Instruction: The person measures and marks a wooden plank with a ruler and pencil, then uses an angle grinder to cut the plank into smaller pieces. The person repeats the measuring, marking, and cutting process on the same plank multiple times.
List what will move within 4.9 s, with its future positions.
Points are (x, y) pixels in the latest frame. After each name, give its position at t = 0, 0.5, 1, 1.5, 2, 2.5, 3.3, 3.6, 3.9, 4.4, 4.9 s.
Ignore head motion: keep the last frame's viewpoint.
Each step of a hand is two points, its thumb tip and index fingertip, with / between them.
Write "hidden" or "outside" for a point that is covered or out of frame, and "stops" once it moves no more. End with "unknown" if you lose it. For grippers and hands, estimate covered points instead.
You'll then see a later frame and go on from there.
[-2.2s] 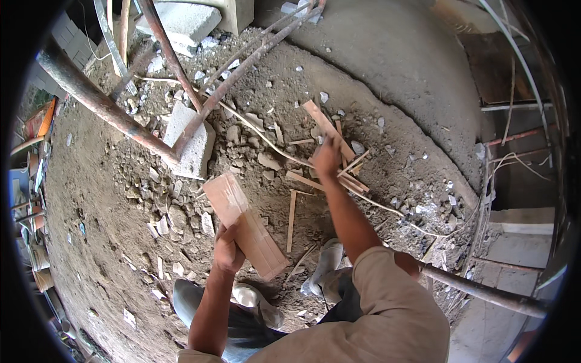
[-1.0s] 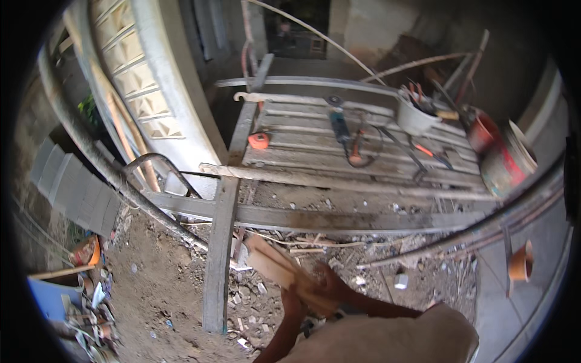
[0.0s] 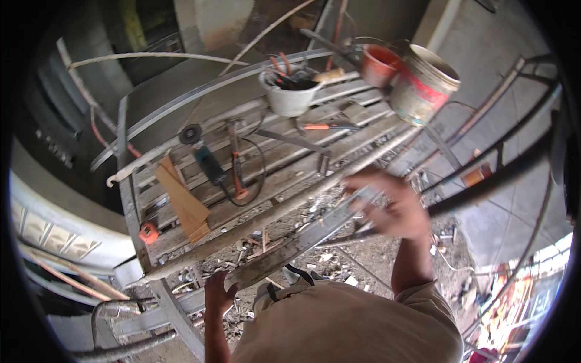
wide wooden plank pieces: (185, 201) (185, 201) (185, 201) (185, 201) (185, 201) (185, 201) (185, 201) (185, 201) (178, 195) (184, 184) (185, 183)
narrow wooden strips: (182, 193) (182, 193) (182, 193) (182, 193) (182, 193) (182, 193) (182, 193) (182, 193) (176, 200) (167, 186) (159, 192)
left hand: (237, 285)/(227, 273) (248, 272)/(237, 265) (249, 272)/(238, 262) (248, 282)/(237, 277) (259, 285)/(248, 288) (258, 292)/(251, 292) (191, 186)/(171, 192) (184, 173)/(164, 174) (201, 213)/(179, 211) (196, 192)/(175, 200) (184, 197)/(176, 196)
right hand: (354, 208)/(345, 188) (460, 169)/(472, 158) (457, 180)/(466, 172) (455, 198)/(473, 205) (372, 149)/(370, 149) (238, 155)/(225, 137) (227, 158)/(224, 150) (232, 155)/(228, 144) (220, 137)/(217, 118) (185, 188)/(190, 195) (183, 182)/(188, 190)

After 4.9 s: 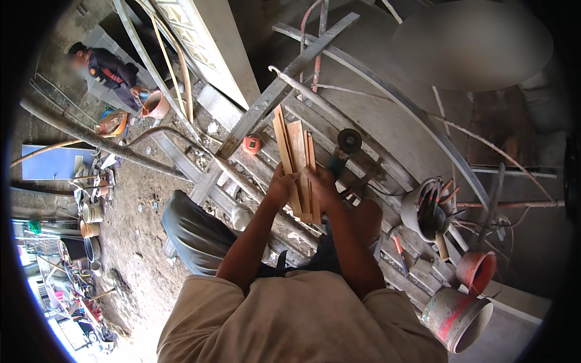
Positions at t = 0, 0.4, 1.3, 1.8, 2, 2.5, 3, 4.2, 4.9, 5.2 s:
wide wooden plank pieces: (306, 177) (306, 188) (314, 178) (297, 157) stops
narrow wooden strips: (287, 163) (294, 179) (295, 173) (228, 167) (240, 172) (278, 180) (219, 173) (346, 193) (248, 124) (167, 52)
metal try square ruler: (379, 233) (379, 233) (379, 233) (379, 233) (379, 233) (379, 233) hidden (363, 130) (261, 94) (214, 84)
left hand: (296, 174)/(295, 160) (305, 183)/(308, 177) (298, 183)/(305, 178) (219, 166)/(237, 169) (228, 170)/(246, 166) (254, 155)/(259, 138) (208, 134)/(225, 124) (340, 199)/(354, 183) (286, 138)/(285, 114) (170, 92)/(173, 76)
right hand: (308, 168)/(304, 171) (305, 173)/(303, 177) (314, 174)/(305, 168) (283, 151)/(315, 143) (265, 158)/(273, 150) (276, 230)/(285, 200) (426, 180)/(430, 182) (368, 151)/(359, 152) (247, 149)/(256, 138) (193, 121)/(207, 106)

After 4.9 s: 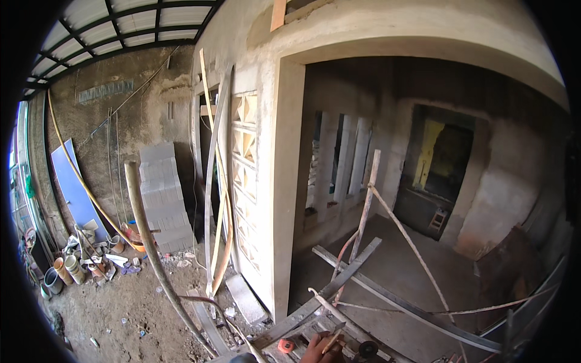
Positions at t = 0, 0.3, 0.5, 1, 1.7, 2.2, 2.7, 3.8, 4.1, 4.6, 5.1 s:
narrow wooden strips: (332, 342) (301, 304) (301, 280) (338, 246) (379, 266) (418, 225) hidden (359, 165) (358, 178) (336, 128) (330, 108)
metal try square ruler: (320, 317) (288, 299) (237, 276) (200, 240) (230, 295) (203, 271) (201, 228) hidden hidden (356, 143) (356, 102)
left hand: (337, 349)/(337, 335) (272, 305)/(273, 293) (211, 290)/(207, 267) (174, 193)/(185, 189) (234, 283)/(230, 278) (217, 250)/(206, 255) (234, 219)/(215, 224) (357, 208)/(346, 211) (367, 181)/(360, 181) (351, 123)/(346, 129) (365, 70)/(361, 68)
right hand: (307, 352)/(312, 346) (283, 328)/(291, 321) (294, 307)/(299, 303) (343, 246)/(350, 254) (385, 270)/(392, 274) (410, 228)/(413, 227) (363, 150)/(364, 148) (373, 166)/(371, 162) (372, 176)/(371, 175) (346, 127)/(338, 129) (343, 108)/(338, 110)

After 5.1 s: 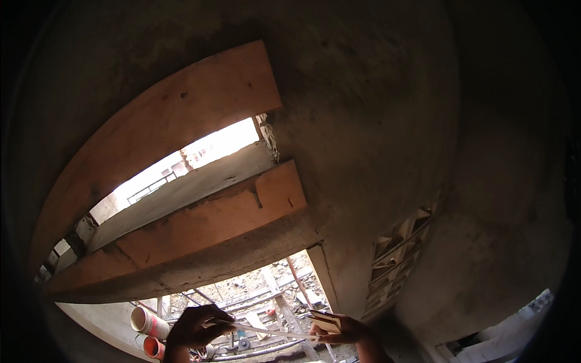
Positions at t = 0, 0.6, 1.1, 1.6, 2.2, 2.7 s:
narrow wooden strips: (327, 322) (344, 279) (147, 193) (202, 336) outside outside
metal try square ruler: (261, 331) (159, 299) (136, 221) (123, 236) hidden hidden
left hand: (231, 331)/(229, 321) (103, 298)/(94, 300) (103, 241)/(101, 227) (176, 362)/(159, 335) outside outside
right hand: (318, 340)/(310, 330) (277, 321)/(272, 272) (173, 222)/(161, 188) outside/(208, 349) outside outside

